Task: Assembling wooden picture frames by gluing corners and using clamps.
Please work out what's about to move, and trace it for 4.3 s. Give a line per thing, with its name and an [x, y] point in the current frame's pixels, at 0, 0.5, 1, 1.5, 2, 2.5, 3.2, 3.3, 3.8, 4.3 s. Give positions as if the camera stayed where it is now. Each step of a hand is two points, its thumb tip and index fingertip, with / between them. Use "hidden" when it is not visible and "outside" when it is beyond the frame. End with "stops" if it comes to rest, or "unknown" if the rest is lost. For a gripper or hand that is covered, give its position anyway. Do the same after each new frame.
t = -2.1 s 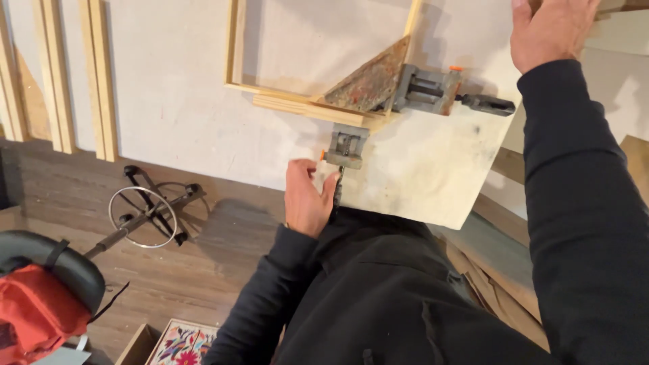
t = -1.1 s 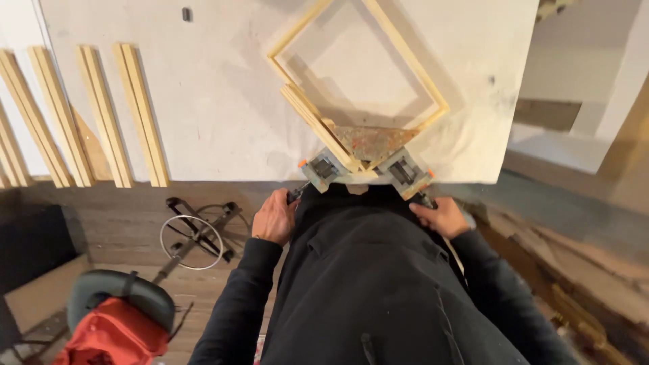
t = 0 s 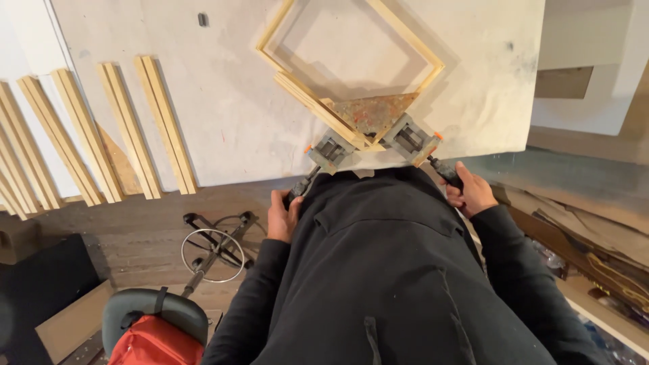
rectangular wooden frame: [351, 59] [352, 39] [350, 31] [350, 31] [350, 31] [350, 31] [344, 29] [346, 24] outside [486, 47]
grey metal corner clamp: [371, 140] [382, 116] [383, 112] [379, 109] [378, 105] [378, 101] [389, 108] stops
paint-stained triangular wooden block: [373, 112] [380, 89] [378, 79] [378, 79] [378, 79] [409, 59] [476, 80] [478, 77] [489, 86] [489, 86]
wooden spacer strip: [318, 109] [327, 94] [323, 82] stops
left hand: [299, 196]/[289, 193] [299, 174]/[309, 197] [285, 165]/[306, 198] [363, 137]/[322, 107] [357, 127]/[329, 102] [356, 128]/[325, 101] [363, 112]/[345, 84] [364, 111]/[351, 86] outside [384, 23]/outside
right hand: [461, 162]/[445, 182] [475, 143]/[470, 148] [463, 140]/[476, 130] [394, 119]/[420, 79] [395, 117]/[419, 75] [411, 92]/[426, 38] [465, 106]/[500, 62] [467, 105]/[504, 63] [531, 77]/[546, 38] [558, 94]/[534, 80]

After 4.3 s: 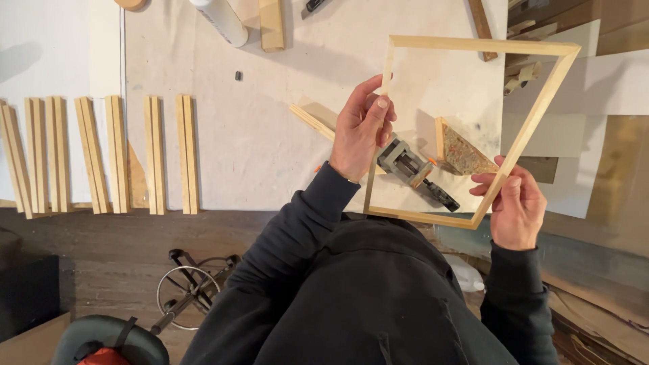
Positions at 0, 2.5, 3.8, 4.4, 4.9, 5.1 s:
rectangular wooden frame: [461, 130] [338, 312] [317, 207] [113, 66] outside outside
left hand: [383, 99]/[388, 78] outside [152, 223]/[123, 199] [22, 78]/[19, 64] outside outside
right hand: [515, 174]/[499, 161] [535, 342]/[517, 320] [406, 210]/[397, 196] [302, 178]/[305, 158] [309, 197]/[314, 183] [313, 200]/[319, 186]

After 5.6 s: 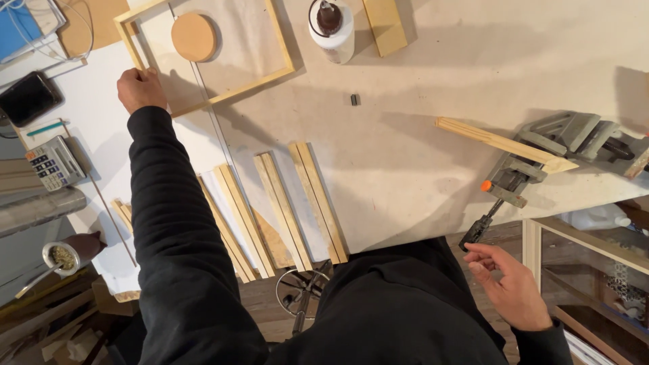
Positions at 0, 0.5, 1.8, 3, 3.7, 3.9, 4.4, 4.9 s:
rectangular wooden frame: [208, 46] [292, 316] stops
pair of pine strips: [318, 203] [318, 203] [383, 236] [327, 250] stops
bunch of notched pine frame strips: [123, 213] [123, 213] [123, 213] [142, 258] [296, 301] [481, 304] [554, 293] [546, 299]
left hand: [150, 69]/[148, 79] [204, 140]/[209, 138] [398, 301]/[382, 284] [161, 274]/[145, 272] [302, 354]/[271, 352] [452, 357]/[443, 354] [524, 340]/[520, 315] [519, 350]/[518, 325]
right hand: [472, 266]/[469, 246] [486, 249]/[491, 259] [460, 289]/[447, 281] [430, 279]/[425, 275] [399, 339]/[384, 306] [478, 332]/[463, 304] [573, 333]/[544, 313] [574, 345]/[536, 315]

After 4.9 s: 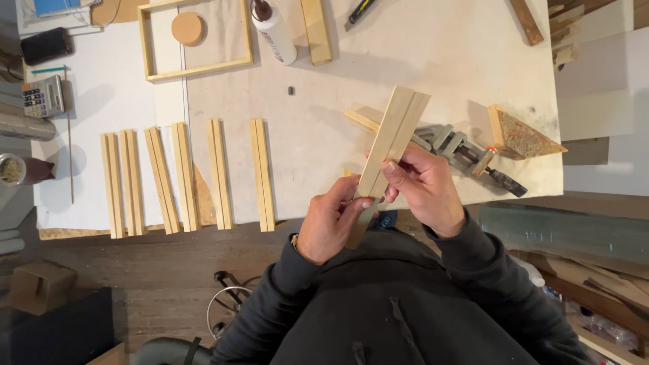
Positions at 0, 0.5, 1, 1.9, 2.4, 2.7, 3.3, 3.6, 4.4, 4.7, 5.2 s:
bunch of notched pine frame strips: [385, 157] [360, 166] [365, 171] [171, 218] [163, 219] [162, 216] [172, 213] [173, 212] [166, 232] [163, 231] [175, 250]
white glue bottle: [274, 32] [274, 32] [274, 32] [274, 32] [274, 32] [274, 32] [274, 32] [274, 32] [325, 14] [319, 53] [371, 98]
left hand: [367, 202]/[368, 183] [364, 204]/[363, 183] [366, 203]/[363, 178] [282, 156]/[267, 179] [272, 158]/[261, 182] [269, 158]/[261, 186] [271, 172]/[269, 180] [295, 181]/[288, 194] [278, 229]/[277, 229] [275, 222]/[275, 223] [291, 203]/[291, 203]
right hand: [387, 163]/[372, 155] [381, 164]/[366, 153] [361, 166]/[375, 162] [399, 178]/[384, 180] [380, 184]/[377, 190] [371, 179]/[371, 177] [354, 192]/[355, 161] [347, 199]/[347, 172] [312, 39]/[313, 28] [319, 64]/[314, 45] unknown

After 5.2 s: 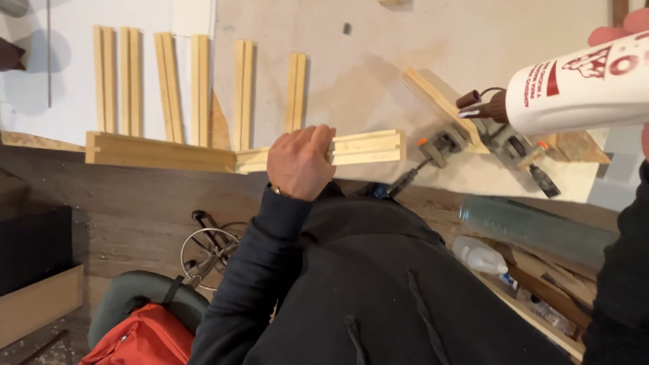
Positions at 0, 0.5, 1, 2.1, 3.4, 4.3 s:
bunch of notched pine frame strips: [246, 160] [266, 170] [266, 174] stops
white glue bottle: [469, 17] [600, 143] [597, 134] [594, 134] [585, 131] [588, 135]
left hand: [327, 139]/[328, 139] [353, 148]/[351, 152] [360, 151]/[352, 158] [360, 155]/[356, 154] stops

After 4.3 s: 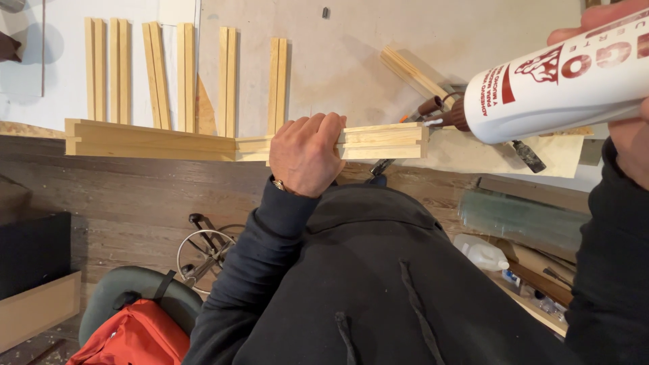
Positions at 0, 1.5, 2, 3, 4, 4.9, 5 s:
bunch of notched pine frame strips: [247, 148] [245, 150] [245, 150] [246, 149] [248, 149] [205, 162] [194, 165]
white glue bottle: [560, 81] [556, 87] [557, 89] [561, 109] [563, 69] outside outside
left hand: [338, 127]/[335, 129] [336, 129]/[334, 127] [333, 130]/[332, 128] [333, 128]/[333, 128] [337, 131]/[335, 131] [284, 133]/[271, 148] [272, 132]/[259, 151]
right hand: [622, 83]/[584, 41] [635, 59]/[575, 41] [639, 56]/[578, 30] [639, 82]/[582, 58] [643, 59]/[586, 39] outside outside

